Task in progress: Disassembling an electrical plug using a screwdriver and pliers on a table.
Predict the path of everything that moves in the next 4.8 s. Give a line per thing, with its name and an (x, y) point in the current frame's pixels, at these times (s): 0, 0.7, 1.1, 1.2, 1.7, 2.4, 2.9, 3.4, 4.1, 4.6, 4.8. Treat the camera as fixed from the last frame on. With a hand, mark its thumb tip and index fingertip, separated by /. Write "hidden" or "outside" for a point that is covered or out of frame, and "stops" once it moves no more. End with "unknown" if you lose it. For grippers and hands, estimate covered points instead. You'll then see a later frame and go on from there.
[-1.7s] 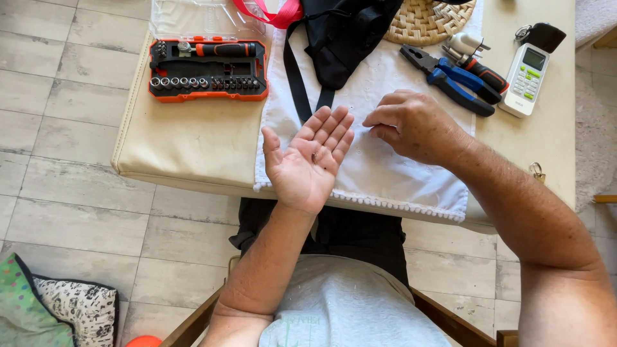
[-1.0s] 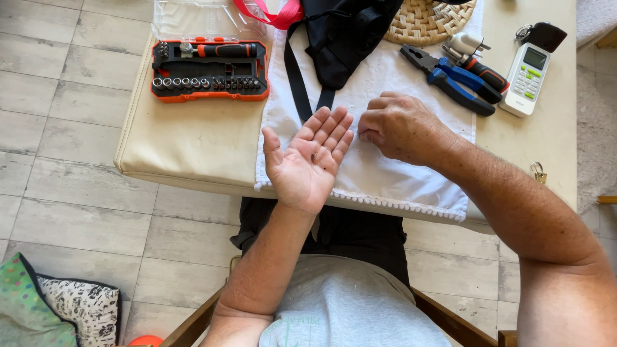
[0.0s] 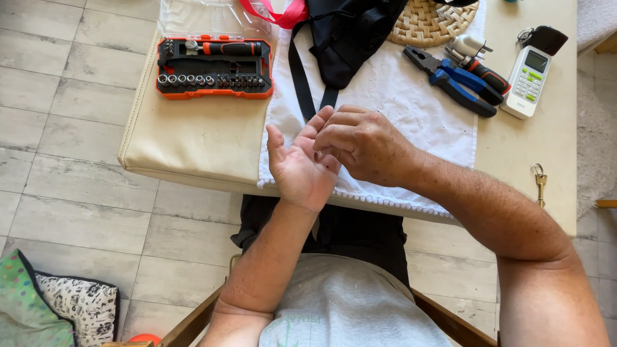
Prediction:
right hand: (319, 148)/(316, 150) (384, 118)/(381, 111) (372, 128)/(372, 120) (371, 128)/(372, 120) (377, 123)/(385, 119) (315, 153)/(317, 154) (322, 142)/(321, 144) (404, 108)/(401, 101) (391, 124)/(392, 115) (391, 118)/(393, 116) (388, 119)/(389, 116)

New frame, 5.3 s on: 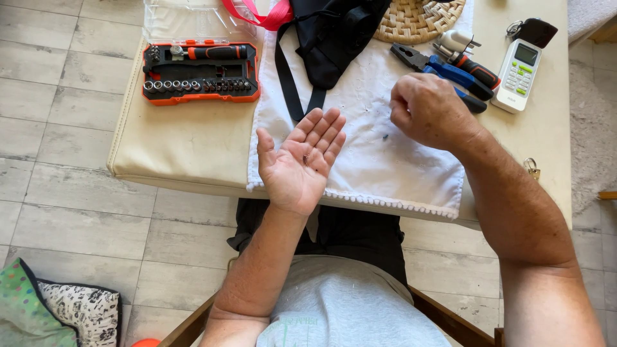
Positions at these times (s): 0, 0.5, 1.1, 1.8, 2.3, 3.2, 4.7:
right hand: (392, 103)/(401, 107) (316, 149)/(322, 147) (309, 152)/(314, 149) (398, 122)/(392, 115) (389, 127)/(386, 119) (350, 131)/(354, 131) (383, 139)/(382, 131)

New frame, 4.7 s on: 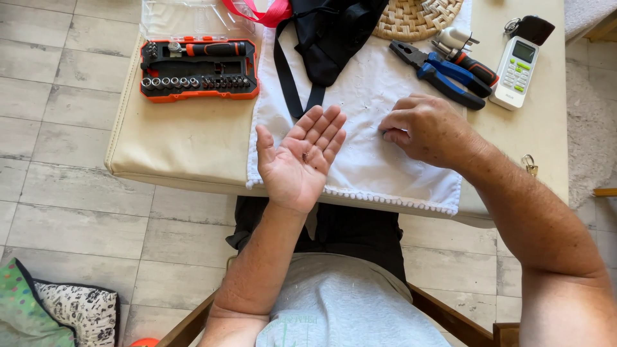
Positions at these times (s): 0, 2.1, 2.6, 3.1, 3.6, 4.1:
small blue wire insulation scrap: (383, 135) (309, 162) stops
right hand: (383, 136)/(381, 128) (380, 154)/(382, 144) (372, 153)/(378, 148) (303, 157)/(305, 158) (368, 99)/(369, 97) (409, 109)/(406, 100)

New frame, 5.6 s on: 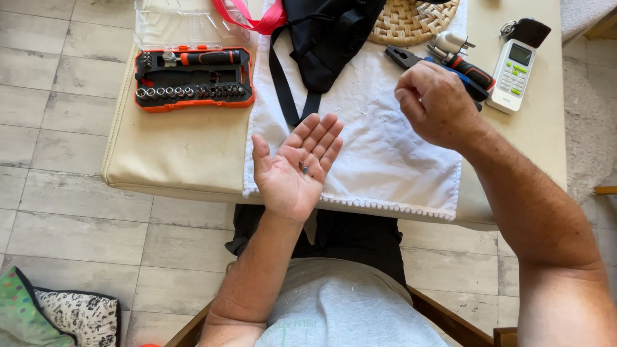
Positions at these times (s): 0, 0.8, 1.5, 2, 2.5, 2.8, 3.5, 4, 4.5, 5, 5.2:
right hand: (404, 91)/(402, 97) (316, 143)/(312, 142) (397, 109)/(389, 92) (388, 114)/(388, 107) (405, 84)/(401, 93) (304, 161)/(307, 161) (338, 109)/(338, 106) (379, 112)/(370, 106) (384, 113)/(374, 105) (374, 118)/(370, 108) (369, 118)/(365, 104)

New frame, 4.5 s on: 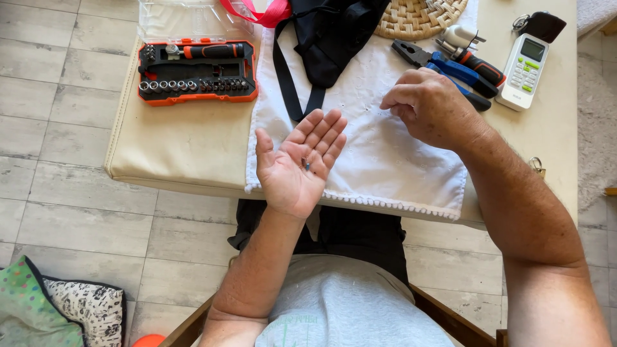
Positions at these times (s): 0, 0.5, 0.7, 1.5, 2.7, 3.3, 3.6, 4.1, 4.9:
right hand: (390, 109)/(380, 101) (379, 114)/(375, 104) (375, 114)/(371, 100) (399, 90)/(402, 95) (298, 162)/(305, 155) (359, 85)/(358, 76) (391, 87)/(386, 84) (405, 88)/(394, 93) (384, 102)/(388, 95)

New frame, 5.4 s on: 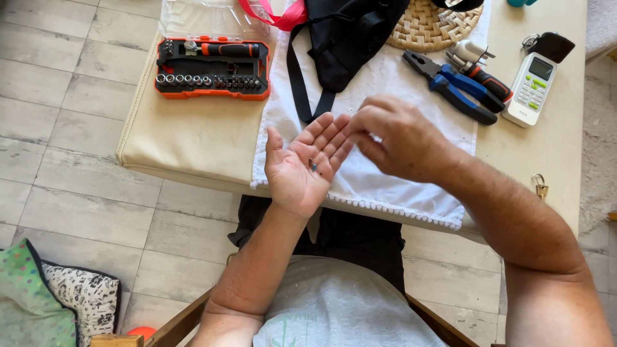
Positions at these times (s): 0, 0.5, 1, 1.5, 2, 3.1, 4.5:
right hand: (351, 134)/(355, 133) (307, 156)/(308, 156) (390, 102)/(385, 97) (387, 130)/(381, 121) (384, 151)/(380, 141) (376, 130)/(379, 127) (307, 157)/(311, 158)

